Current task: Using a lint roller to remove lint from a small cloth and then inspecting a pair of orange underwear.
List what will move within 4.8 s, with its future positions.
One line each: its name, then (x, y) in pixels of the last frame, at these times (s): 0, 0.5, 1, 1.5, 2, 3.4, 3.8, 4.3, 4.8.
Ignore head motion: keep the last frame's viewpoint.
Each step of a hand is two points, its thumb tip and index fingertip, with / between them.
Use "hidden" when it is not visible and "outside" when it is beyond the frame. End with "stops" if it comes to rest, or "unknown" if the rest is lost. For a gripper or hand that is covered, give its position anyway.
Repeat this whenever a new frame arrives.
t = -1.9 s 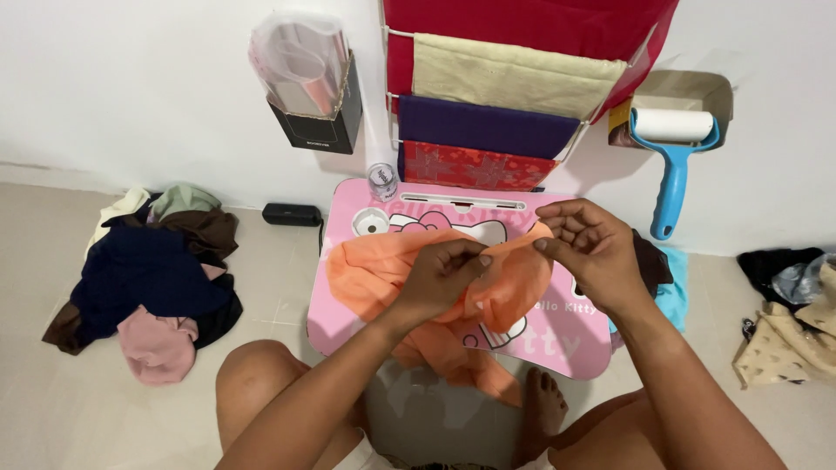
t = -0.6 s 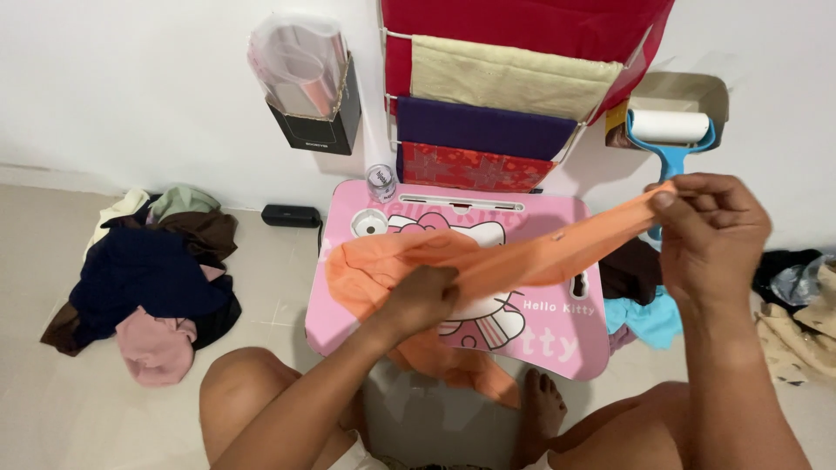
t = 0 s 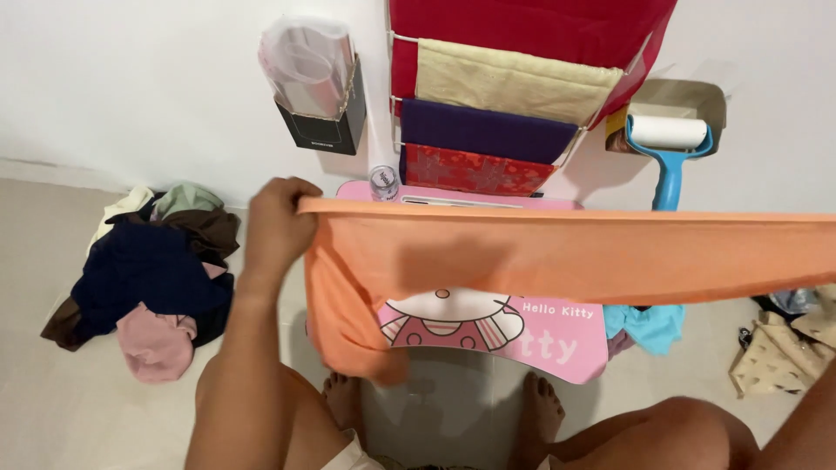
orange cloth: (490, 257) (475, 295) (464, 301) (487, 292) (498, 290) (555, 273) (510, 272) (434, 339) (467, 332)
left hand: (304, 209)/(317, 194) (431, 242)/(442, 230) (437, 259)/(444, 254) (464, 249)/(454, 267) (460, 247)/(463, 268) (404, 296)/(402, 300) (366, 225)/(379, 219) (429, 222)/(426, 203) (455, 267)/(463, 249)
right hand: (745, 208)/(760, 193) (568, 261)/(564, 244) (496, 272)/(489, 261) (563, 243)/(557, 235) (587, 227)/(584, 219) (745, 191)/(757, 181) (656, 256)/(663, 254) (463, 350)/(459, 360) (487, 278)/(485, 269)

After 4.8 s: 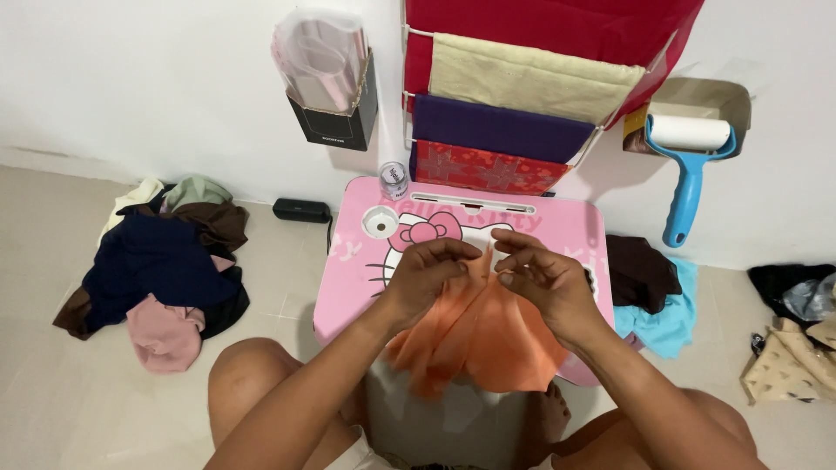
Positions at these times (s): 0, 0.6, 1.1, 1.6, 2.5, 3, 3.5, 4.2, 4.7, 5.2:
orange cloth: (478, 333) (481, 334) (469, 329) (484, 341) (486, 344) (482, 344) (483, 345) (492, 346) (495, 340) (536, 290)
left hand: (466, 267)/(475, 249) (478, 271)/(478, 263) (467, 256)/(471, 251) (491, 281)/(488, 274) (495, 289)/(492, 284) (482, 272)/(485, 275) (480, 284)/(487, 283) (485, 300)/(495, 291) (474, 300)/(478, 298) (348, 260)/(360, 247)
right hand: (500, 279)/(497, 270) (504, 274)/(502, 266) (475, 358)/(466, 367) (499, 278)/(501, 270) (499, 282)/(498, 270) (498, 287)/(495, 277) (492, 286)/(487, 280) (509, 283)/(509, 275) (540, 280)/(550, 276) (779, 220)/(772, 212)

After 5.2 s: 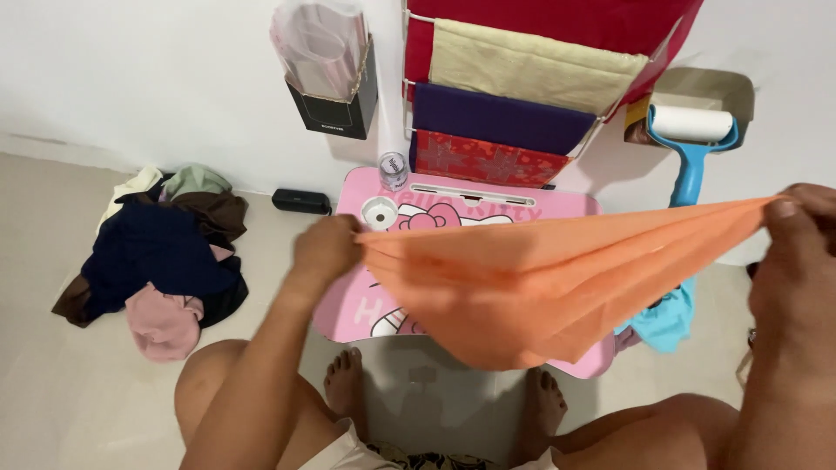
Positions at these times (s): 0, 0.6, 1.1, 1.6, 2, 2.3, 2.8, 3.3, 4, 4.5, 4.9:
orange cloth: (536, 281) (524, 267) (552, 267) (584, 274) (561, 268) (530, 268) (475, 283) (476, 273) (477, 284) (469, 288) (465, 273)
left hand: (347, 249)/(359, 237) (310, 205)/(317, 189) (337, 220)/(343, 206) (385, 254)/(380, 243) (327, 237)/(360, 242) (312, 231)/(305, 241) (190, 216)/(187, 224) (238, 189)/(239, 203) (170, 212)/(148, 166) (254, 179)/(253, 169) (248, 178)/(253, 170)
right hand: (781, 212)/(773, 204) (793, 220)/(802, 216) (834, 202)/(822, 227) (830, 215)/(822, 214) (835, 202)/outside (829, 209)/(822, 205) (793, 242)/(814, 235) (764, 212)/(787, 213) (786, 221)/(805, 214) (716, 209)/(728, 195) (709, 204)/(719, 200)

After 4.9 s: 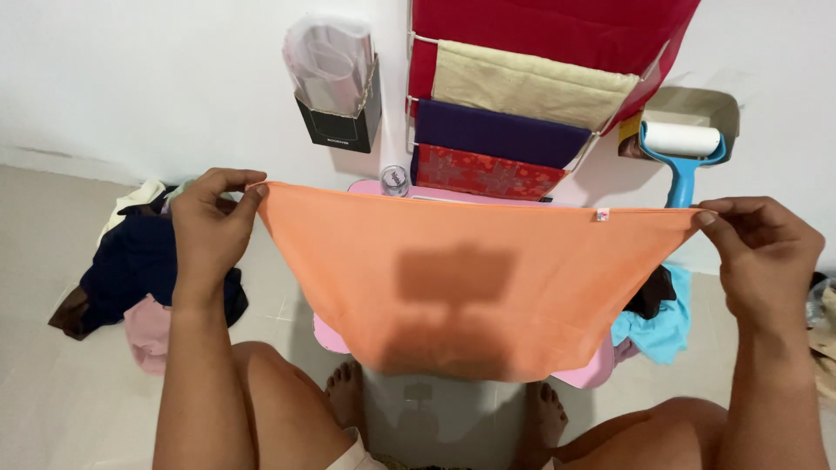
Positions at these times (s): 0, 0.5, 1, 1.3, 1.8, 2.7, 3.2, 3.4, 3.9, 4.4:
orange cloth: (468, 281) (475, 312) (464, 315) (464, 313) (463, 315) (427, 304) (401, 302) (396, 302) (391, 303) (387, 300)
left hand: (257, 189)/(263, 181) (409, 219)/(402, 169) (516, 243)/(518, 223) (505, 225)/(510, 215) (501, 236)/(506, 227) (421, 181)/(419, 175) (335, 154)/(331, 155) (312, 149)/(311, 151) (263, 148)/(260, 153) (237, 147)/(231, 155)
right hand: (700, 214)/(709, 210) (574, 227)/(581, 214) (516, 234)/(522, 209) (522, 242)/(530, 230) (501, 274)/(508, 259) (459, 366)/(463, 351) (482, 369)/(497, 361) (489, 367)/(501, 365) (507, 357)/(526, 356) (509, 355)/(509, 352)

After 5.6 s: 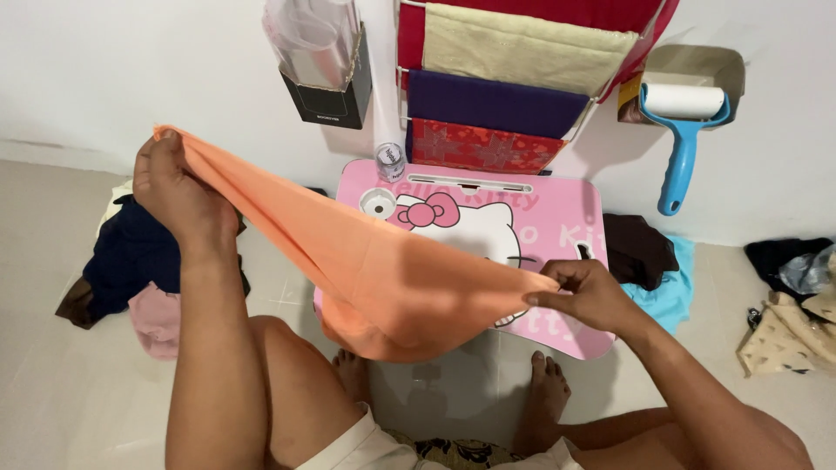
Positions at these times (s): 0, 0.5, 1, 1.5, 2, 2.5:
orange cloth: (379, 272) (385, 265) (442, 288) (453, 275) (460, 321) (538, 385)
left hand: (174, 138)/(173, 157) (170, 150)/(163, 161) (132, 218)/(127, 224) (208, 182)/(208, 182) (72, 349)/(100, 357) (214, 292)/(214, 291)
right hand: (527, 298)/(554, 302) (570, 261)/(576, 256) (755, 291)/(758, 287) (715, 244)/(732, 232) unknown

